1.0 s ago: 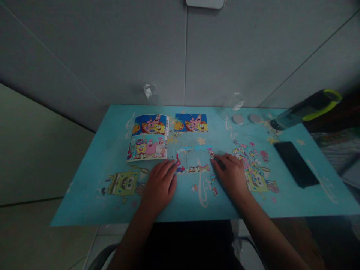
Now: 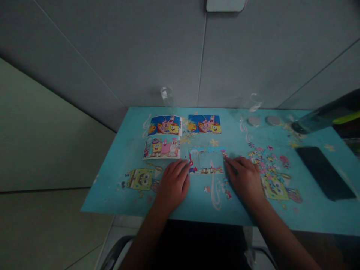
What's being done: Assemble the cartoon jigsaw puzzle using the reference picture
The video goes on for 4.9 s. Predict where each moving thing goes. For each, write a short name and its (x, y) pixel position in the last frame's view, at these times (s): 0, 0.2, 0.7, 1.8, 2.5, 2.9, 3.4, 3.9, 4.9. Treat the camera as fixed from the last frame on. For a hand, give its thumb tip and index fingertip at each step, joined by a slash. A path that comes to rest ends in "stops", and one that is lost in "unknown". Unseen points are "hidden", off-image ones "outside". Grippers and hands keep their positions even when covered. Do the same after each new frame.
small white patterned puzzle piece: (225, 158) (224, 158) (225, 159) (227, 162) (238, 165) (238, 165) (238, 167) (236, 167) (231, 169)
right hand: (227, 165)/(225, 159) (227, 165)/(225, 159) (228, 165)/(225, 160) (233, 167)/(228, 161) (243, 163)/(239, 157) (243, 163)/(238, 159) (243, 174)/(241, 168) (239, 171)/(238, 168) (233, 173)/(232, 167)

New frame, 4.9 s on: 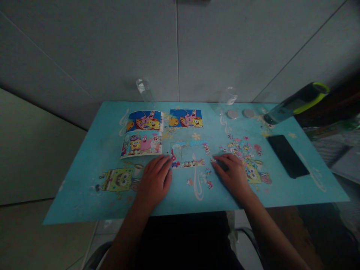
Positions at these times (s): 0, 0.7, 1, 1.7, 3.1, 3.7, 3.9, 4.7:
right hand: (215, 164)/(214, 158) (218, 163)/(214, 157) (218, 163)/(215, 158) (227, 171)/(223, 166) (212, 159)/(210, 155) (213, 162)/(210, 158) (212, 160)/(210, 154) (216, 161)/(213, 160)

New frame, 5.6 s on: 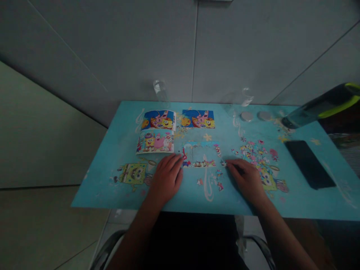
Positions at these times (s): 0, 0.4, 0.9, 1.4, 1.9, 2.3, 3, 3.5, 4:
small white patterned puzzle piece: (223, 164) (223, 163) (223, 173) (213, 193) (197, 183) (197, 183) (195, 182) (193, 178) (204, 184)
small red and white puzzle piece: (220, 187) (220, 187) (220, 187) (220, 186) (220, 185) (225, 168) (221, 163) stops
left hand: (181, 171)/(186, 159) (181, 171)/(186, 159) (181, 170)/(186, 159) (214, 200)/(215, 189) (197, 189)/(198, 179) (195, 188)/(197, 178) (195, 186)/(197, 176) (194, 185)/(194, 168) (204, 190)/(205, 179)
right hand: (229, 166)/(226, 164) (229, 166)/(226, 164) (229, 175)/(225, 173) (217, 193)/(215, 190) (222, 192)/(219, 185) (225, 174)/(225, 169) (223, 166)/(220, 163) (217, 179)/(213, 176) (209, 189)/(204, 184)

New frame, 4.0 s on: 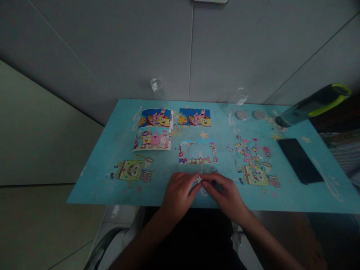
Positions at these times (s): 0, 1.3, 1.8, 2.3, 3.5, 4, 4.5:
small white patterned puzzle piece: (199, 180) (201, 187) (184, 175) (185, 176) (220, 151) (216, 153) (216, 155)
left hand: (200, 185)/(201, 175) (202, 193)/(201, 187) (184, 180)/(182, 174) (185, 181)/(184, 175) (207, 181)/(211, 172) (212, 169)/(213, 165) (211, 168)/(214, 163)
right hand: (204, 185)/(200, 179) (207, 190)/(202, 186) (216, 175)/(217, 171) (202, 180)/(198, 174) (223, 148)/(219, 149) (219, 151)/(216, 151) (218, 152)/(216, 152)

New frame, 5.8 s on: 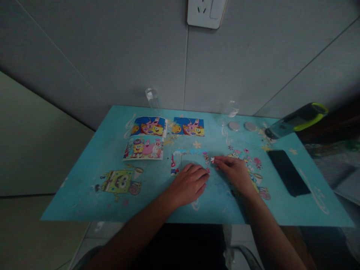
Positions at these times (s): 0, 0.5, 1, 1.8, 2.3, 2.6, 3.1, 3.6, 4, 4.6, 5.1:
small white patterned puzzle piece: (212, 160) (209, 162) (207, 164) (207, 165) hidden hidden hidden hidden hidden (209, 166) (209, 166)
left hand: (206, 185)/(211, 179) (206, 185)/(210, 178) (204, 181)/(208, 173) (207, 187)/(210, 176) (209, 189)/(211, 174) (209, 188)/(211, 174) (208, 185)/(211, 174) (206, 181)/(212, 169) (198, 183)/(203, 173) (171, 163)/(178, 156) (170, 164)/(178, 155)
right hand: (216, 161)/(213, 159) (214, 163)/(210, 161) (211, 164)/(208, 163) (211, 166)/(209, 165) (213, 169)/(209, 167) (211, 171)/(208, 169) (211, 170)/(208, 169) (211, 172)/(208, 169) (209, 171)/(208, 167) (214, 172)/(210, 168) (219, 173)/(214, 170)

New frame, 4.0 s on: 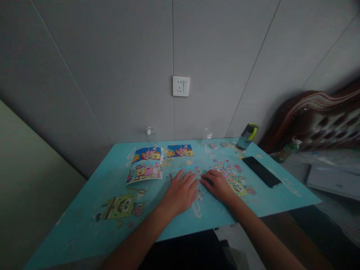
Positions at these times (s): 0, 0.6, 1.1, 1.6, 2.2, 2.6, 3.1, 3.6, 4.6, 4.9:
small turquoise patterned puzzle piece: hidden (199, 198) (199, 198) (199, 198) (201, 203) (201, 201) (202, 205) (202, 202) (203, 199) (202, 177)
left hand: (196, 189)/(198, 181) (171, 179)/(175, 173) (170, 180)/(176, 172) (174, 183)/(174, 173) stops
right hand: (203, 181)/(202, 178) (207, 180)/(203, 179) (211, 180)/(207, 178) (203, 204)/(199, 196) (206, 206)/(204, 202) (205, 204)/(202, 199) (203, 208)/(203, 204) (206, 205)/(202, 200) (206, 198)/(208, 202) (205, 178)/(206, 183)

